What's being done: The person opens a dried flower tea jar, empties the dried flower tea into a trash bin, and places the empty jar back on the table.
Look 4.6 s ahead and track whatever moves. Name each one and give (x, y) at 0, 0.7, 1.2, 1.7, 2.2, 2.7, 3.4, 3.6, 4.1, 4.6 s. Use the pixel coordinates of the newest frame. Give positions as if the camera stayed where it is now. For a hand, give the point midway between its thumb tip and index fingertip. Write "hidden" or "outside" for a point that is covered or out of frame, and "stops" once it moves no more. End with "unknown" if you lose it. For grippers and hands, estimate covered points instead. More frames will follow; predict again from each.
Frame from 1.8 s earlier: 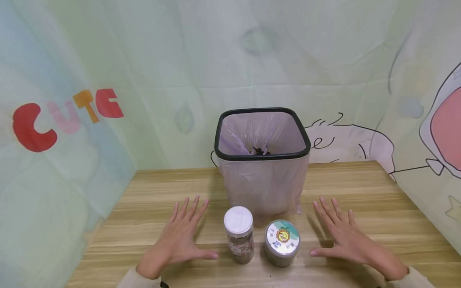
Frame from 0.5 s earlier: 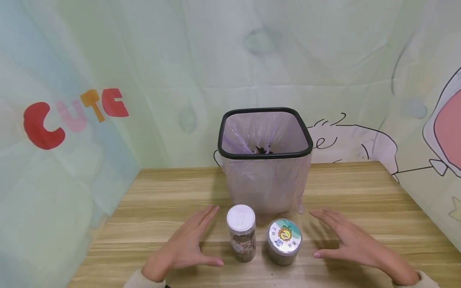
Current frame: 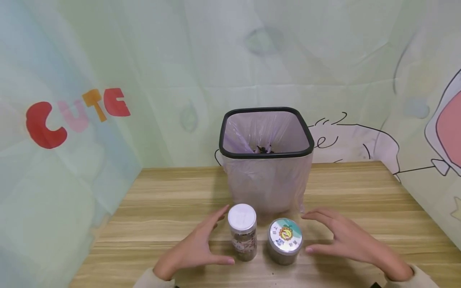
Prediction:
clear plastic tea jar: (244, 238) (244, 238) (244, 240) (245, 239) (244, 238) (243, 238) (246, 230) (248, 227) (251, 226) (252, 229)
white jar lid: (242, 217) (242, 217) (242, 217) (242, 217) (242, 217) (243, 217) (252, 211) (256, 210) (263, 211) (266, 216)
left hand: (222, 230) (232, 229) (236, 229) (237, 227) (238, 227) (239, 228) (242, 223) (243, 221) (247, 222) (249, 225)
right hand: (294, 230) (277, 225) (260, 219) (244, 217) (237, 219) (231, 220) (240, 214) (243, 212) (249, 215) (253, 219)

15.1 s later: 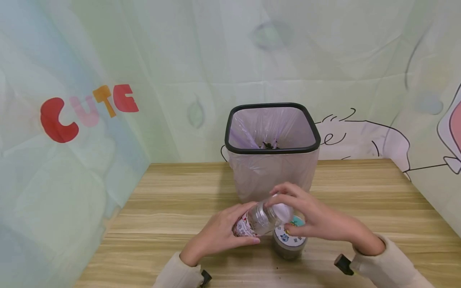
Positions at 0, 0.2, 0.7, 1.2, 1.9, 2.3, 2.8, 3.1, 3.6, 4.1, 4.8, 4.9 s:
white jar lid: (282, 210) (286, 209) (305, 211) (318, 215) (328, 228) (331, 234) (331, 236) stops
left hand: (250, 220) (250, 220) (249, 220) (249, 220) (248, 221) (247, 221) (246, 220) (245, 221) (245, 221) (245, 221) (241, 221) (241, 220)
right hand: (267, 216) (271, 214) (290, 214) (302, 217) (311, 230) (312, 235) (311, 237) (310, 237) (310, 238) (308, 238) (308, 211) (308, 203)

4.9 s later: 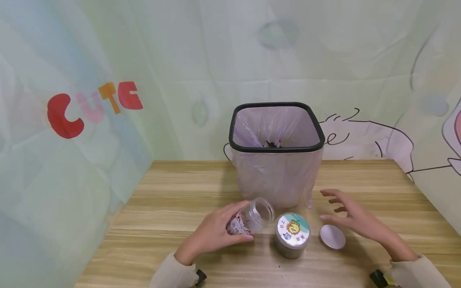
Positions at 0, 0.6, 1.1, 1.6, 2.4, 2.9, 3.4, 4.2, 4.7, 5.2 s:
clear plastic tea jar: (249, 218) (247, 217) (248, 217) (245, 217) (237, 213) (228, 203) (215, 186) (207, 159) (210, 138) (217, 125)
left hand: (243, 218) (241, 217) (241, 217) (239, 216) (233, 213) (223, 203) (210, 186) (203, 159) (205, 140) (211, 128)
right hand: (311, 202) (312, 166) (310, 137) (299, 132) unknown

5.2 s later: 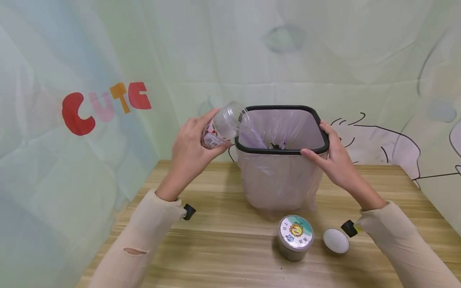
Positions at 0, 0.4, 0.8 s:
clear plastic tea jar: (223, 126) (229, 120) (231, 118)
left hand: (217, 129) (222, 123) (223, 119)

